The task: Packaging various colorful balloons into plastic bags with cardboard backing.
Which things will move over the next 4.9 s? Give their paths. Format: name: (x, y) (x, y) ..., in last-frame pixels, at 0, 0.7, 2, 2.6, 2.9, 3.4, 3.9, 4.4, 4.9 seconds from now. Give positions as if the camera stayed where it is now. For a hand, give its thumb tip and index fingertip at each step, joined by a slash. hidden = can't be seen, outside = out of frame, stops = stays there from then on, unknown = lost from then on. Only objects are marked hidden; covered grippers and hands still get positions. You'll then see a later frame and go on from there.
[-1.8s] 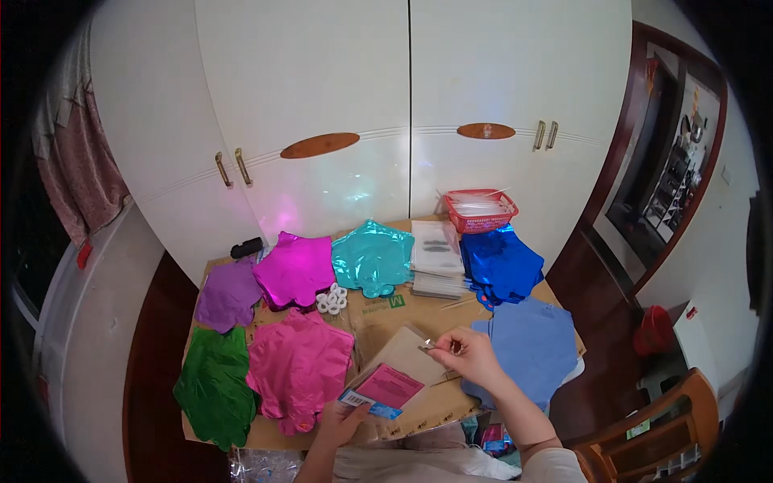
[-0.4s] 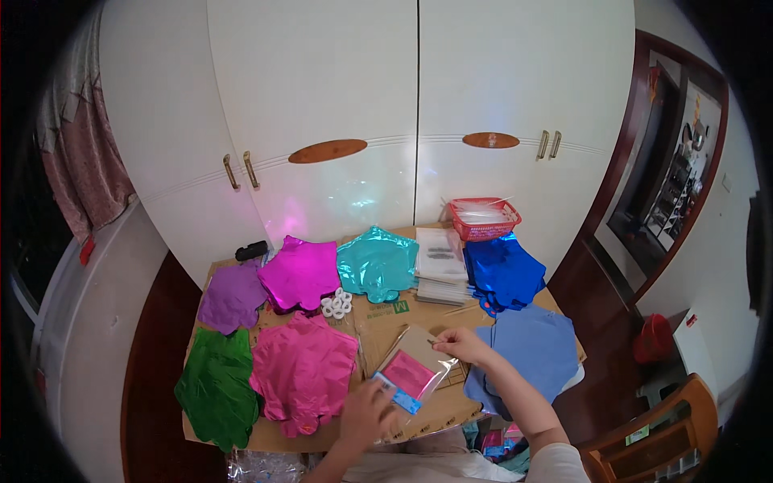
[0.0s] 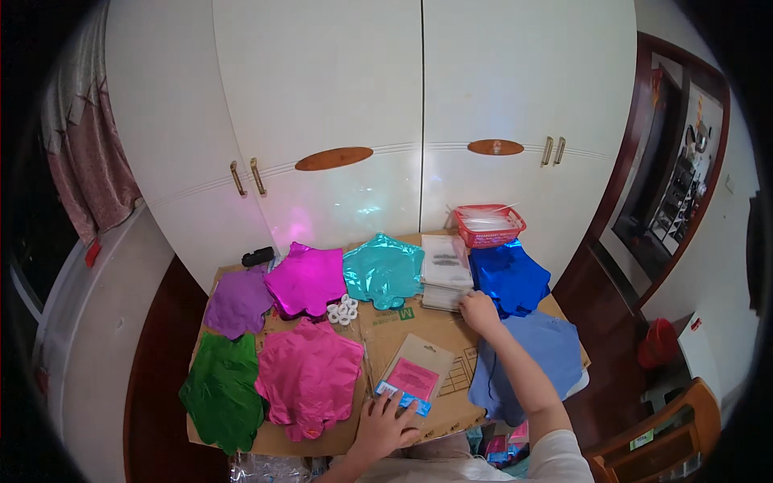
clear balloon packet with cardboard backing: (415, 374) (414, 371) (412, 371) (408, 371) (409, 371) (412, 380) (414, 393) stops
left hand: (416, 431)/(416, 405) (364, 430)/(365, 414) (376, 405)/(371, 404) (414, 422)/(414, 415) (424, 421)/(423, 415) (410, 425)/(404, 420) (386, 445)/(401, 440) (398, 431)/(394, 427) (406, 423)/(385, 413)
right hand: (462, 307)/(464, 305) (407, 404)/(406, 388) (406, 402)/(408, 394) (414, 395)/(402, 388) (417, 396)/(402, 389) (420, 410)/(410, 401) (430, 423)/(418, 415) (436, 425)/(439, 417) (434, 415)/(451, 384)

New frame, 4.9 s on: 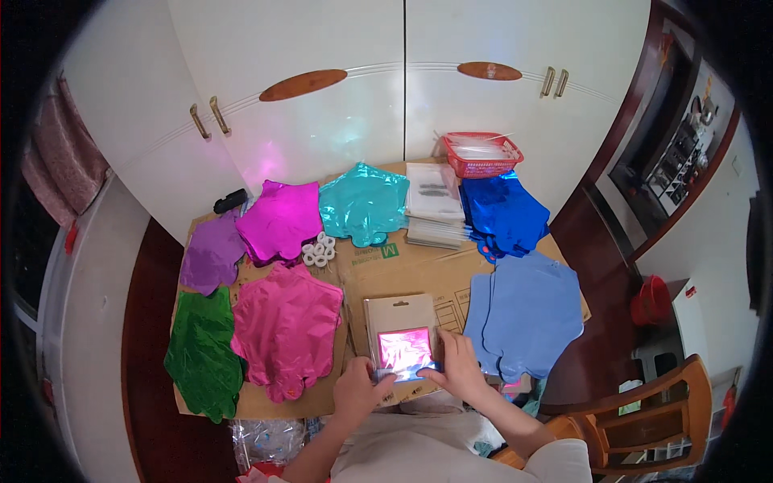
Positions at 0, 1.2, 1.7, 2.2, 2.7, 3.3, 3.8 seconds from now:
clear balloon packet with cardboard backing: (402, 338) (525, 379) hidden hidden hidden hidden hidden
pink shell-shaped foil balloon: (287, 327) (287, 327) (287, 327) (287, 327) (285, 323) (288, 318) (334, 248)
left hand: (392, 377)/(369, 365) (293, 445)/(284, 431) (277, 460)/(269, 448) (207, 478)/(214, 473) (207, 432)/(197, 429) (271, 377)/(268, 369) (299, 375)/(275, 338)
right hand: (422, 368)/(441, 333) (512, 395)/(521, 384) (443, 425)/(440, 410) (276, 385)/(266, 367) (275, 363)/(282, 356) (276, 350)/(279, 347) (378, 225)/(365, 219)

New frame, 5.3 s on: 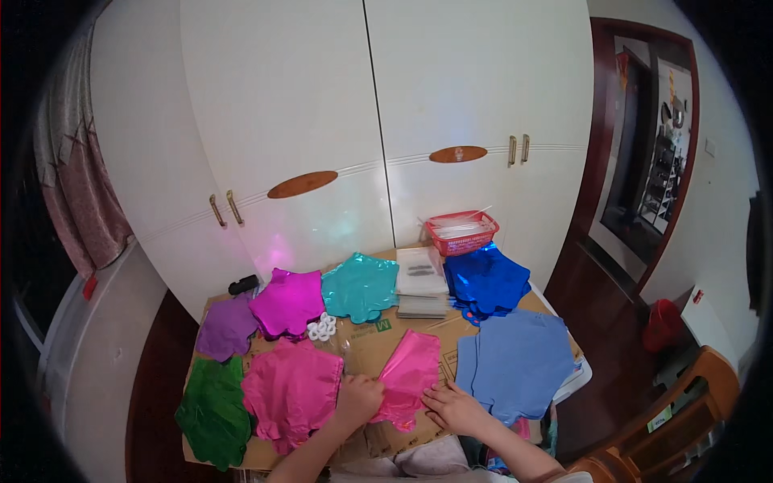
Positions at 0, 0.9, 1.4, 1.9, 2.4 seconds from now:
light blue shell-shaped foil balloon: (522, 362) (522, 362) (523, 357) (525, 354) (590, 337)
left hand: (380, 394)/(374, 384) (366, 446)/(361, 426) (395, 443)/(400, 430) (483, 391)/(489, 386) (483, 389)/(498, 379)
right hand: (428, 415)/(423, 397) (478, 403)/(484, 389) (486, 391)/(500, 389) (505, 386)/(505, 388) (628, 284)/(623, 286)

